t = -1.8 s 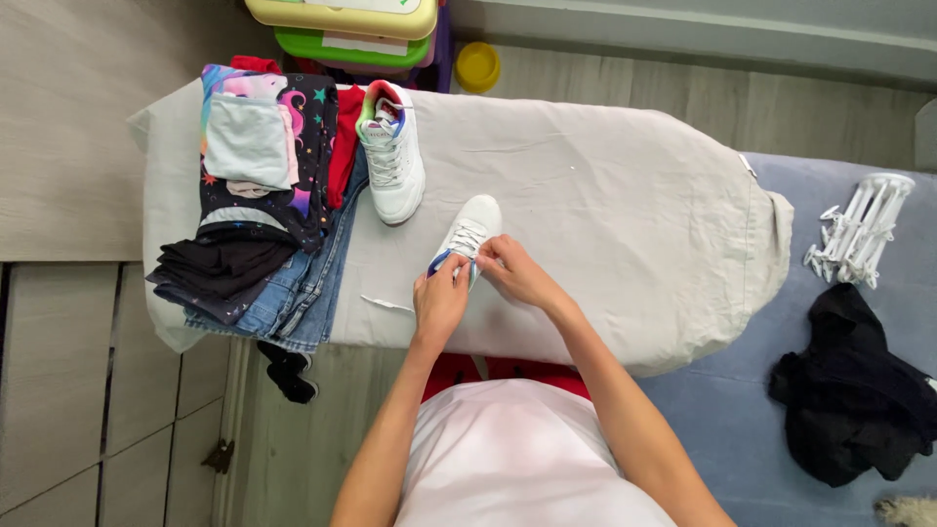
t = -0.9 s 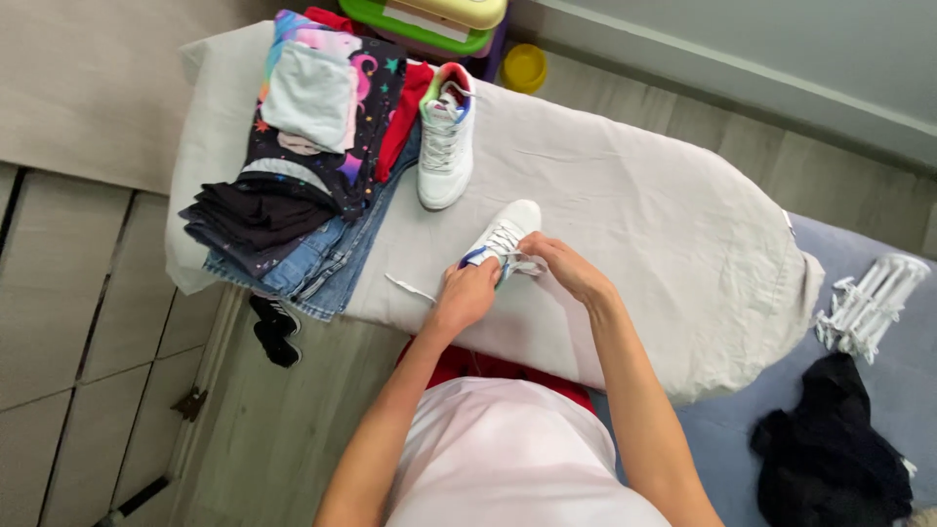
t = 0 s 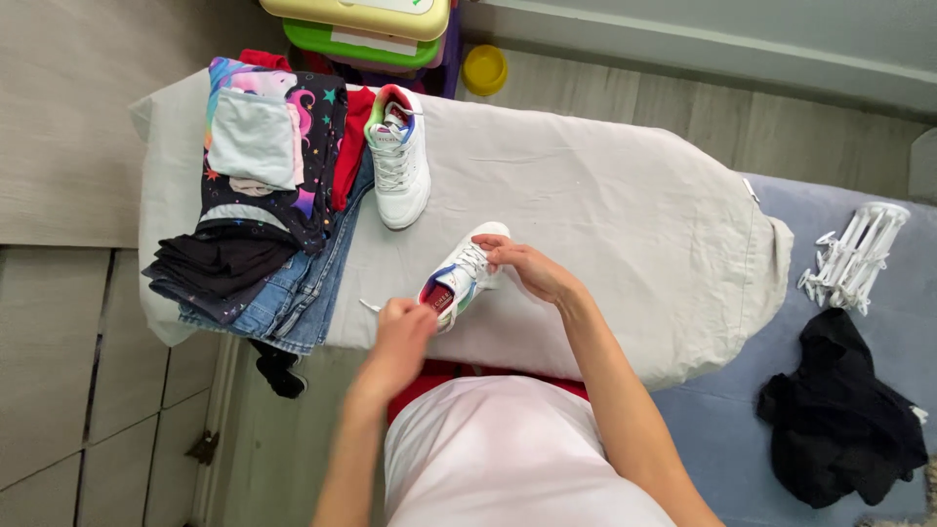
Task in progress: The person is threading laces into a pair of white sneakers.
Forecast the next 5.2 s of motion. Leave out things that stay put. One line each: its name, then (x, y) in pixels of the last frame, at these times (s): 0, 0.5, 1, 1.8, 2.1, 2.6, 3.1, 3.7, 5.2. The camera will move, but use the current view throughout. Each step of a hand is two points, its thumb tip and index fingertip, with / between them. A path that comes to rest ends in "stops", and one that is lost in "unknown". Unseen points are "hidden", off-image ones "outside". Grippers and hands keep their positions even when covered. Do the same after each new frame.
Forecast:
white sneaker with rainbow collar: (463, 275) (447, 277) (431, 269) (428, 290) (432, 277) (462, 278) (465, 282) stops
white shoelace: (467, 266) (442, 289) (414, 291) (422, 279) (425, 283) (481, 265) (494, 253) (479, 264) (481, 258)
left hand: (429, 320)/(432, 320) (287, 370)/(311, 364) (261, 395)/(273, 398) (406, 288)/(390, 274) (408, 289)/(408, 277) (442, 268)/(444, 269) (490, 249)/(487, 247) (521, 221)/(514, 238) (471, 257)/(469, 249)
right hand: (489, 257)/(471, 246) (484, 280)/(464, 282) (480, 304)/(453, 274) (407, 267)/(400, 265) (426, 242)/(419, 239) (581, 162)/(563, 169) (608, 177)/(634, 149) (525, 250)/(512, 237) (481, 245)/(483, 237)

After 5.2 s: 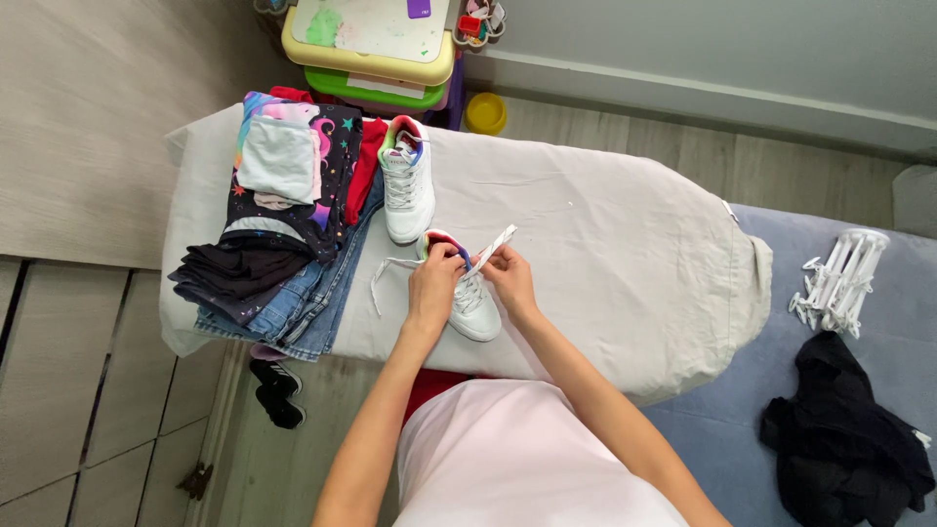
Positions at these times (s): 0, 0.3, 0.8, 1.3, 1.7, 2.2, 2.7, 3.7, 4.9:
white sneaker with rainbow collar: (466, 293) (461, 291) (457, 289) (446, 286) (449, 287) (458, 277) (467, 271) (487, 278) (487, 276)
white shoelace: (474, 272) (477, 283) (464, 295) (437, 276) (424, 278) (448, 278) (471, 284) (489, 284) (489, 283)
left hand: (465, 270)/(463, 263) (462, 267)/(460, 264) (452, 257)/(450, 258) (369, 267)/(370, 272) (283, 269)/(290, 287) (437, 302)/(431, 291) (447, 332)/(453, 326) (476, 307)/(483, 297) (470, 310)/(479, 300)
right hand: (474, 261)/(477, 255) (464, 286)/(471, 258) (450, 298)/(473, 253) (451, 302)/(466, 262) (456, 307)/(466, 264) (487, 316)/(474, 259) (464, 307)/(454, 311) (512, 323)/(510, 297) (494, 309)/(496, 311)

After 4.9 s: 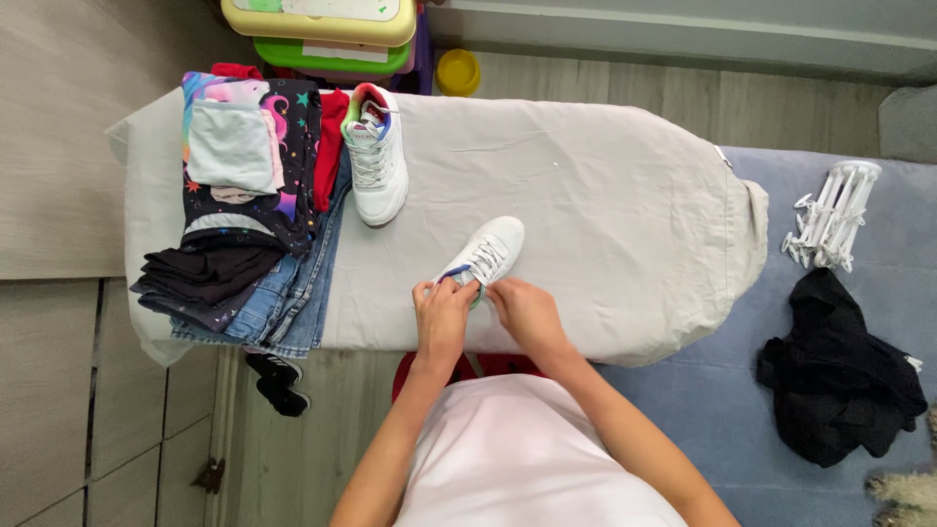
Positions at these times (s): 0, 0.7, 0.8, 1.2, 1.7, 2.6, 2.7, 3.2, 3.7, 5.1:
white sneaker with rainbow collar: (483, 259) (488, 265) (487, 266) (479, 278) (474, 281) (478, 281) (484, 281) (492, 293) (494, 302) (478, 303)
white shoelace: (486, 266) (488, 273) (487, 272) (468, 287) (447, 301) (485, 292) (494, 294) (494, 287) (492, 292) (477, 290)
left hand: (468, 296)/(478, 285) (468, 293)/(470, 298) (468, 294)/(474, 296) (410, 314)/(414, 314) (284, 357)/(300, 370) (480, 272)/(472, 275) (501, 278)/(491, 280) (475, 278)/(490, 250) (478, 281)/(474, 266) (469, 251)/(459, 223)
right hand: (493, 293)/(495, 295) (482, 286)/(489, 288) (486, 282)/(491, 288) (501, 273)/(494, 286) (503, 288)/(489, 291) (491, 321)/(495, 261) (492, 325)/(498, 269) (485, 318)/(513, 268) (490, 287)/(484, 275) (484, 271)/(483, 275)

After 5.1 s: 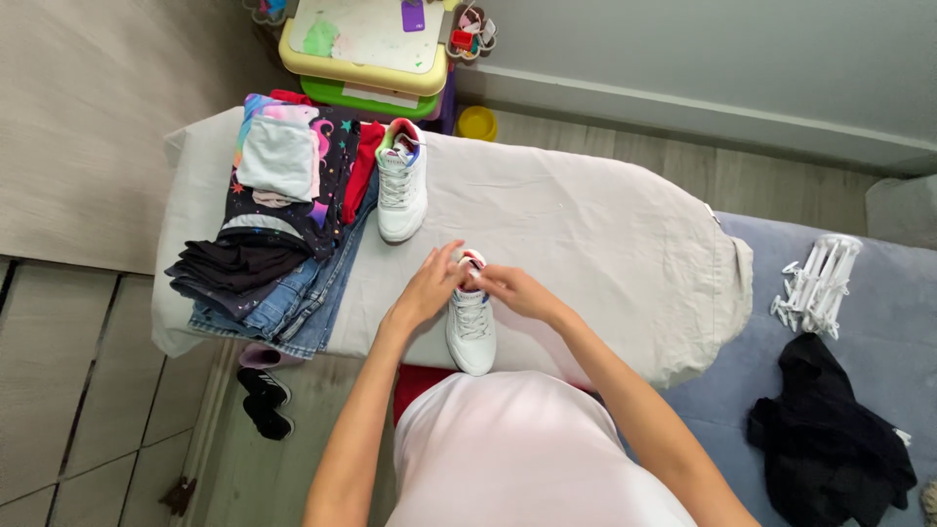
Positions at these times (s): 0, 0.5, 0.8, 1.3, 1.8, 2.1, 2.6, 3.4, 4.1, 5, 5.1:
white sneaker with rainbow collar: (470, 313) (470, 315) (470, 315) (467, 317) (466, 317) (466, 317) (466, 317) (469, 319) (465, 316) (405, 296) (399, 296)
white shoelace: (470, 302) (470, 297) (467, 299) (467, 302) (462, 284) (465, 288) (465, 286) (469, 311) (465, 310) (406, 296) (399, 293)
left hand: (465, 264)/(458, 239) (477, 305)/(447, 238) (460, 296)/(443, 247) (471, 276)/(473, 265) (442, 259)/(444, 238) (447, 264)/(448, 262) (461, 261)/(451, 258) (460, 301)/(458, 294) (427, 285)/(433, 276) (433, 321)/(385, 286) (428, 322)/(382, 292)
right hand: (478, 283)/(477, 288) (474, 277)/(472, 274) (470, 272)/(474, 269) (475, 282)/(471, 277) (454, 282)/(458, 266) (459, 268)/(469, 254) (477, 273)/(476, 261) (466, 309)/(466, 301) (501, 286)/(498, 278) (434, 226)/(438, 199) (403, 199)/(405, 162)

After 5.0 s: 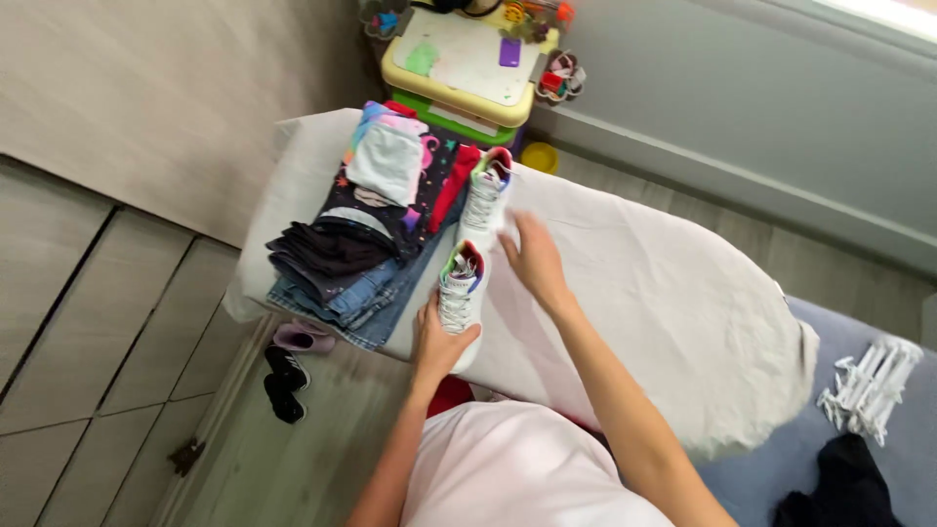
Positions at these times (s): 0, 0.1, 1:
white sneaker with rainbow collar: (461, 297) (454, 296) (485, 225)
white sneaker with rainbow collar: (486, 198) (479, 200) (516, 221)
white shoelace: (458, 297) (452, 294) (486, 227)
left hand: (477, 327)/(438, 284) (472, 327)/(432, 288) (497, 259)/(464, 223)
right hand: (501, 237)/(510, 212) (479, 204)/(491, 171) (523, 230)/(530, 215)

